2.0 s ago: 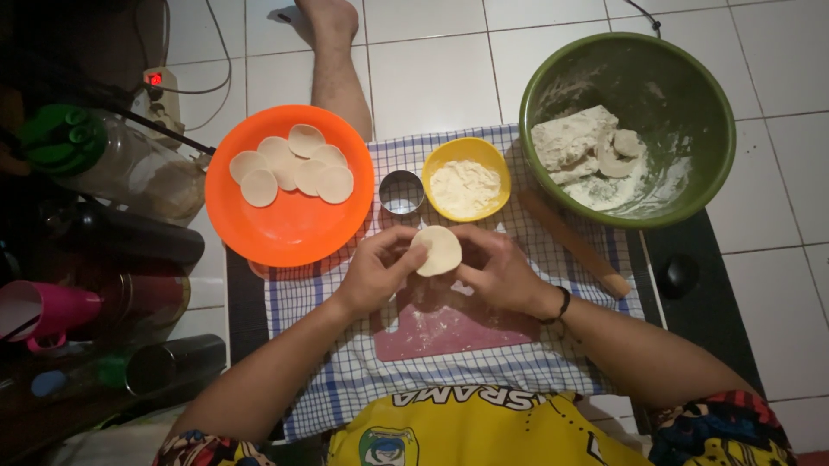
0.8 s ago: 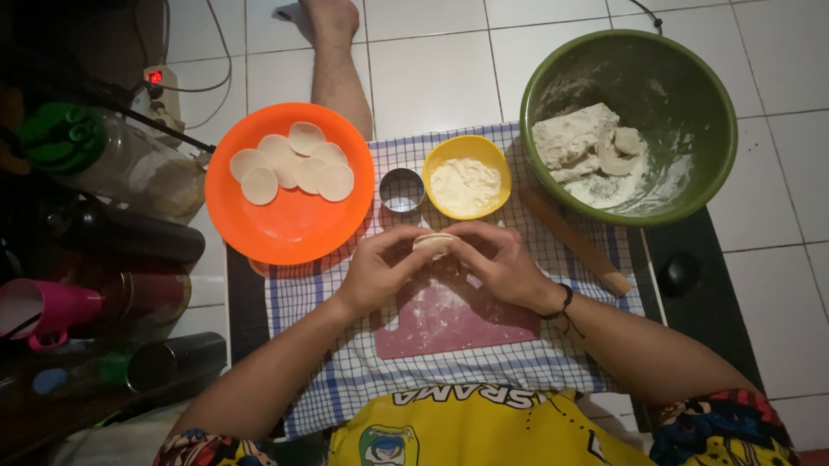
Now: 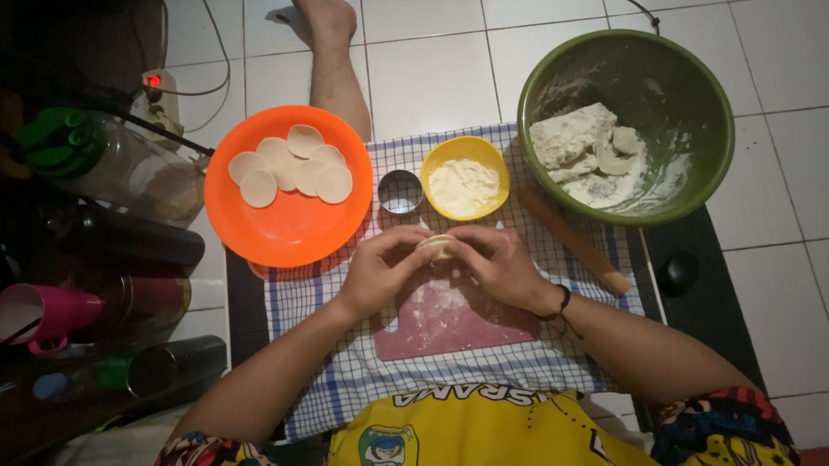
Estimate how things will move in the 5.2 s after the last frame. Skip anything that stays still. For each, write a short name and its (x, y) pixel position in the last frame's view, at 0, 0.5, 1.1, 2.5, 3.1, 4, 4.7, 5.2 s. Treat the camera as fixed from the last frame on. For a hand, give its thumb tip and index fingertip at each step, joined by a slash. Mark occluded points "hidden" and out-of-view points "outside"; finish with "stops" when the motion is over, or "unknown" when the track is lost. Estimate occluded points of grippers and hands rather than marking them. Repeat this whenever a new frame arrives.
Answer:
left hand: (439, 254)/(436, 243) (429, 247)/(437, 247) (445, 271)/(437, 260) (436, 256)/(438, 244) (443, 265)/(440, 261) (436, 261)/(438, 251) (431, 256)/(448, 249) (443, 265)/(448, 247)
right hand: (445, 245)/(438, 238) (446, 250)/(442, 239) (444, 264)/(439, 252) (444, 259)/(440, 245) (446, 259)/(446, 242) (447, 265)/(440, 237) (443, 261)/(439, 239) (444, 254)/(434, 233)

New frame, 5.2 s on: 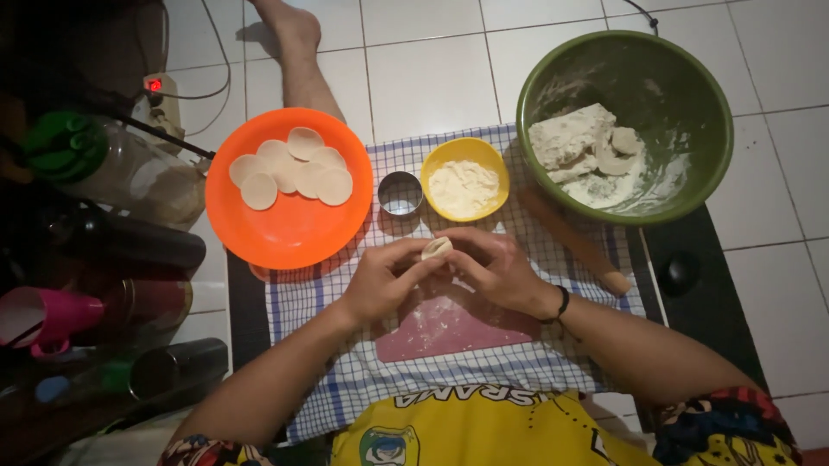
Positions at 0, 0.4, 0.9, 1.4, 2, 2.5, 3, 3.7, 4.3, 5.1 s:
left hand: (443, 266)/(448, 248) (442, 269)/(446, 254) (448, 265)/(443, 252) (440, 262)/(434, 244) (436, 266)/(431, 259) (448, 270)/(441, 244) (438, 260)/(431, 249) (438, 265)/(436, 252) (439, 262)/(436, 254) (432, 258)/(432, 248)
right hand: (444, 255)/(434, 234) (445, 254)/(441, 243) (446, 256)/(433, 238) (444, 264)/(438, 256) (439, 264)/(436, 246) (445, 255)/(442, 247) (439, 267)/(439, 250) stops

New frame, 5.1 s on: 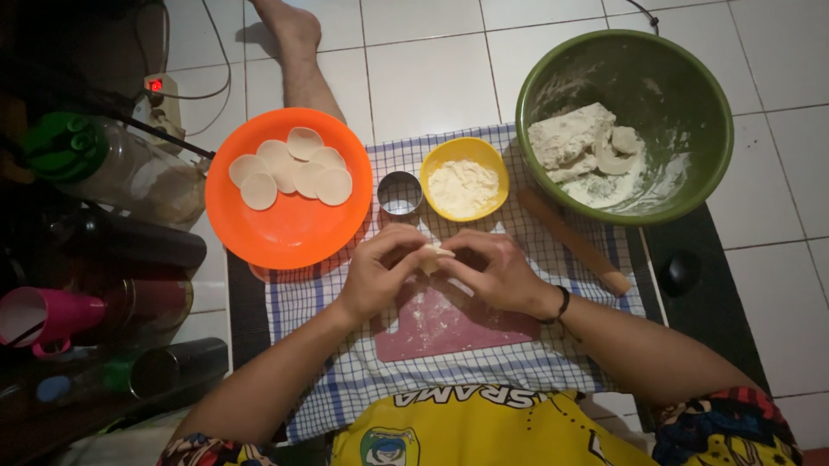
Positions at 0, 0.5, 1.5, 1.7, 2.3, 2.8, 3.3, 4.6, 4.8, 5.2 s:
left hand: (431, 257)/(431, 246) (438, 261)/(434, 254) (440, 266)/(442, 255) (435, 265)/(438, 255) (442, 278)/(443, 258) (436, 259)/(436, 252) (441, 267)/(444, 255) (438, 260)/(437, 249) stops
right hand: (440, 264)/(439, 254) (437, 273)/(436, 258) (436, 274)/(442, 269) (433, 278)/(438, 269) (443, 269)/(438, 273) (436, 275)/(437, 273) (439, 269)/(443, 276) (437, 269)/(443, 271) (435, 268)/(439, 269) (433, 267)/(435, 269)

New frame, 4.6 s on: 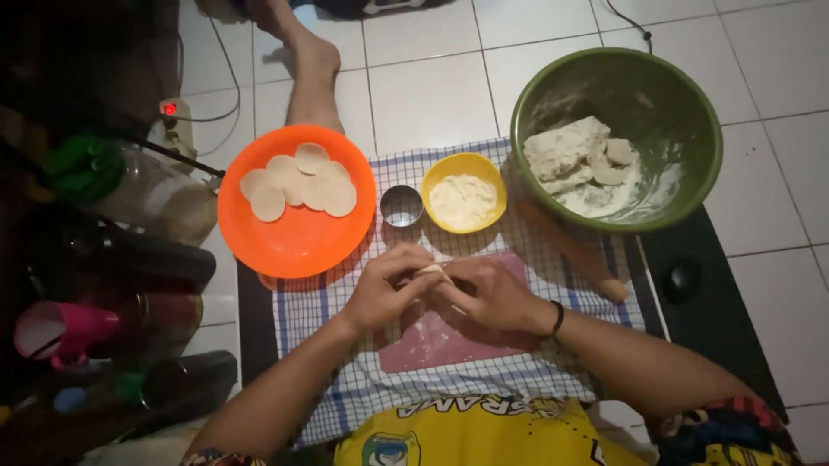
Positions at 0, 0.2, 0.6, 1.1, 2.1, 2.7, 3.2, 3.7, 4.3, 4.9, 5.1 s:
left hand: (437, 279)/(436, 269) (437, 281)/(436, 273) (435, 280)/(434, 271) (436, 285)/(435, 274) (428, 279)/(429, 274) (431, 275)/(433, 269) (436, 281)/(439, 273) (421, 268)/(426, 264) (424, 264)/(427, 258) (425, 269)/(424, 263) (431, 276)/(429, 273)
right hand: (437, 288)/(443, 290) (435, 287)/(439, 288) (433, 286)/(435, 288) (432, 292)/(435, 292) (432, 298)/(432, 289) (429, 296)/(430, 293) (434, 294)/(438, 296) (441, 281)/(430, 291) (435, 279)/(423, 263) (431, 287)/(424, 264) (427, 296)/(423, 272)

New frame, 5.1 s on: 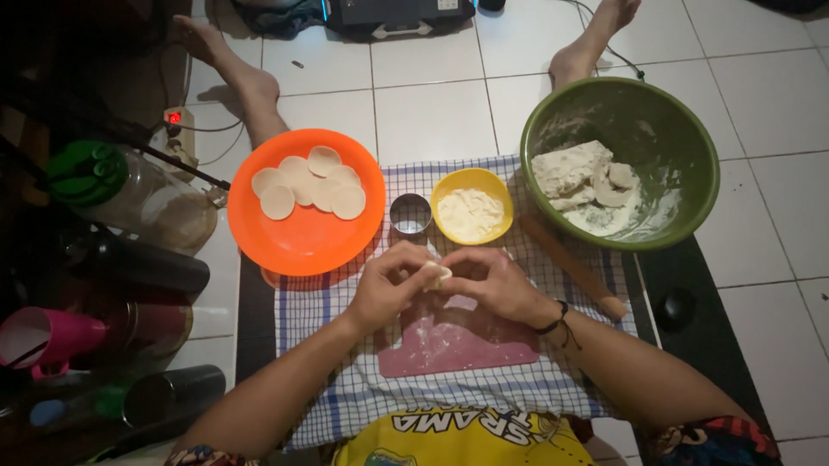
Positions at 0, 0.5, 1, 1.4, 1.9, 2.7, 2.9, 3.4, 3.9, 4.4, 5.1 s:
left hand: (439, 271)/(437, 269) (437, 269)/(436, 265) (439, 273)/(440, 266) (439, 271)/(441, 264) (443, 289)/(443, 252) (439, 275)/(439, 251) (443, 279)/(446, 253) (438, 271)/(441, 254) (430, 266)/(431, 255) (442, 282)/(442, 261) (441, 285)/(439, 272)
right hand: (434, 292)/(430, 269) (443, 279)/(434, 263) (440, 287)/(434, 267) (443, 284)/(437, 265) (443, 274)/(444, 250) (444, 267)/(437, 251) (450, 256)/(444, 236) (449, 260)/(440, 242) (436, 295)/(430, 246) (440, 263)/(434, 248) (441, 278)/(435, 265)

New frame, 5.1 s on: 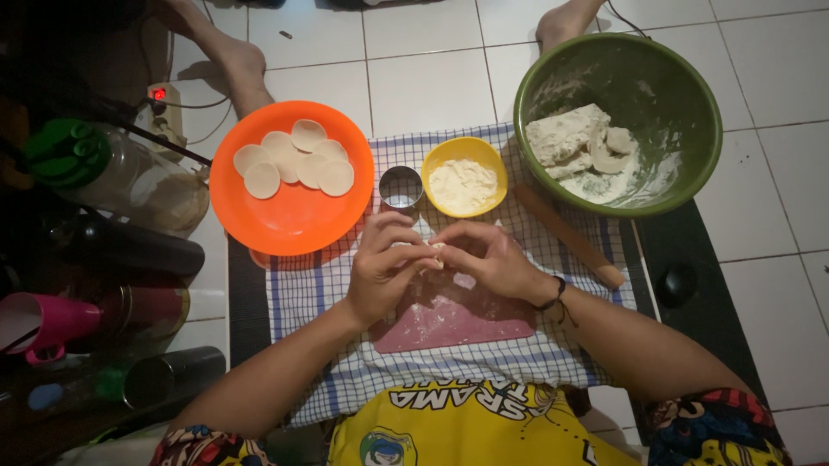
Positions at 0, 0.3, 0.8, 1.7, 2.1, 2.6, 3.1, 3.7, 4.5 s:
left hand: (439, 262)/(436, 250) (437, 267)/(430, 253) (443, 266)/(426, 234) (435, 244)/(434, 228) (437, 245)/(436, 236) (437, 244)/(437, 236) (437, 247)/(430, 234) (439, 246)/(428, 228) (436, 242)/(430, 219)
right hand: (439, 256)/(432, 243) (435, 262)/(430, 252) (441, 263)/(430, 258) (435, 261)/(429, 226) (435, 251)/(431, 237) (435, 250)/(432, 215) (434, 256)/(429, 239) (434, 258)/(433, 245) (431, 270)/(426, 245)

